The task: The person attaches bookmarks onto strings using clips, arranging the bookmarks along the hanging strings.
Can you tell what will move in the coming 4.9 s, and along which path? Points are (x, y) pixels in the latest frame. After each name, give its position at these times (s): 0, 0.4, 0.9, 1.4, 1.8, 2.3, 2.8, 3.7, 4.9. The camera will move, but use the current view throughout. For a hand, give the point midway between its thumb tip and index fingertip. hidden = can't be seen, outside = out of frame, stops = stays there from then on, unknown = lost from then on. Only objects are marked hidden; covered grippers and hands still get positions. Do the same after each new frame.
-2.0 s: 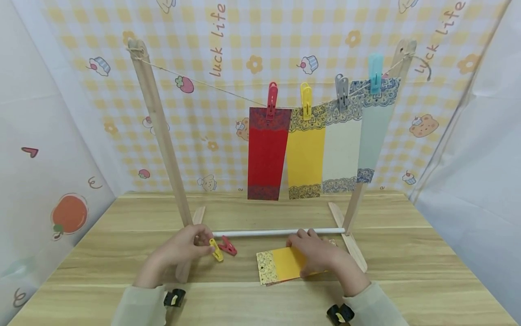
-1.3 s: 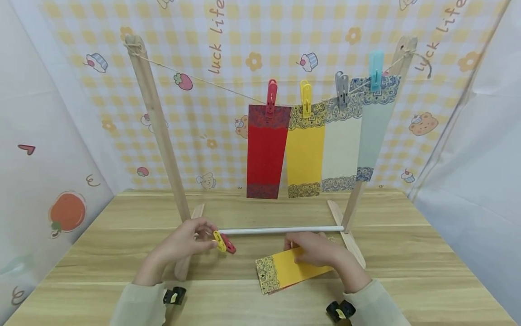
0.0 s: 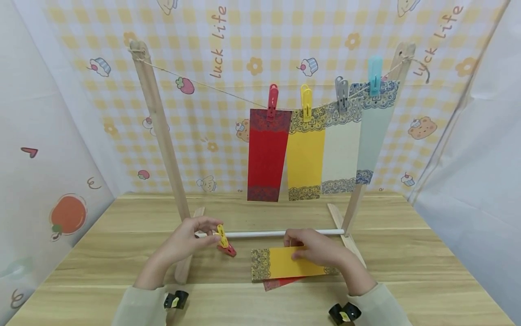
yellow clothespin: (222, 235) (222, 229) (220, 220) (210, 202) (204, 187) (200, 162) (201, 137) (208, 93) (229, 85)
yellow bookmark with lace pattern: (291, 263) (288, 259) (282, 253) (275, 246) (264, 234) (253, 218) (250, 198) (246, 171) (243, 155)
left hand: (218, 233) (218, 228) (215, 219) (204, 201) (198, 185) (194, 160) (193, 134) (199, 89) (222, 75)
right hand: (286, 255) (282, 253) (278, 248) (275, 240) (268, 231) (261, 213) (258, 196) (253, 170) (251, 154)

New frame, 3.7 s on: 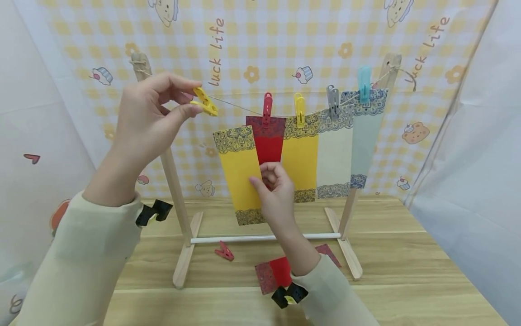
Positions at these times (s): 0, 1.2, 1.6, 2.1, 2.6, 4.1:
yellow clothespin: (205, 101) (225, 94) (226, 99) (224, 101) (226, 106) (227, 106)
yellow bookmark with lace pattern: (243, 176) (240, 160) (240, 158) (240, 158) (239, 159) (229, 155)
left hand: (196, 97) (219, 84) (220, 89) (220, 90) (224, 99) (227, 95)
right hand: (249, 175) (247, 158) (248, 157) (248, 156) (247, 157) (251, 164)

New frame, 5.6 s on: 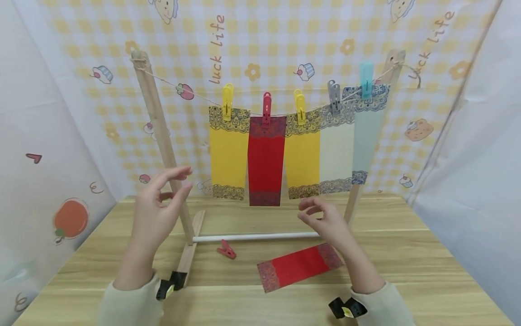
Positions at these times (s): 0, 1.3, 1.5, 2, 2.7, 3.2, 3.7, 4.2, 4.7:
left hand: (186, 177) (221, 242) (223, 247) (226, 256) (218, 258) (216, 260) (216, 261) (216, 261) (216, 257)
right hand: (296, 213) (290, 265) (292, 266) (295, 268) (298, 273) (301, 273) (301, 272) (303, 275) (304, 277)

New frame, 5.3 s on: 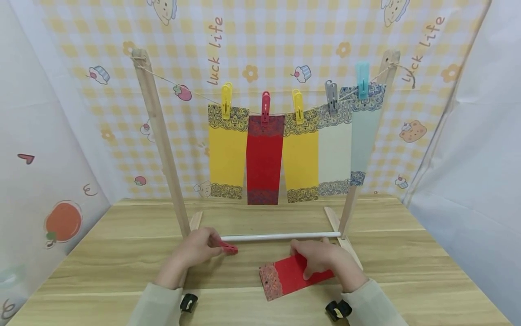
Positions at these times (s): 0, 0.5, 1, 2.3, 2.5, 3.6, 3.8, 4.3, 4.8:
red clothespin: (227, 246) (227, 240) (228, 229) (220, 221) (216, 218) (198, 209) (192, 208) (177, 194) (167, 160)
red bookmark with lace pattern: (297, 273) (295, 271) (292, 266) (278, 257) (277, 257) (259, 257) (251, 251) (232, 234) (216, 206)
left hand: (217, 251) (220, 241) (221, 230) (216, 218) (211, 215) (191, 205) (185, 204) (170, 189) (160, 156)
right hand: (295, 272) (291, 269) (287, 262) (275, 256) (274, 256) (259, 256) (253, 250) (238, 234) (222, 209)

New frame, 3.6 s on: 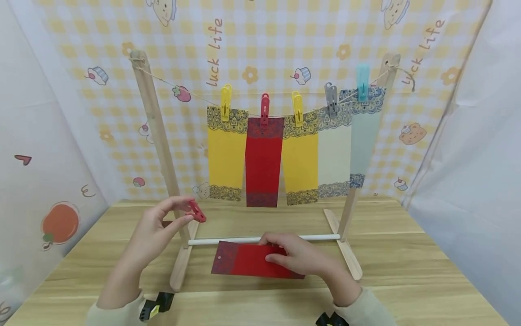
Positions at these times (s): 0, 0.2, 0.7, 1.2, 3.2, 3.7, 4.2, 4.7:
red clothespin: (196, 211) (190, 211) (175, 196) (165, 162) (170, 76) (180, 89) (178, 96) (180, 99)
red bookmark with lace pattern: (258, 260) (249, 254) (230, 237) (215, 208) (199, 155) (199, 149) (198, 151) (196, 156)
left hand: (189, 207) (183, 206) (168, 191) (159, 157) (161, 61) (171, 76) (172, 84) (176, 86)
right hand: (258, 259) (252, 253) (236, 237) (220, 211) (205, 154) (207, 150) (207, 151) (204, 157)

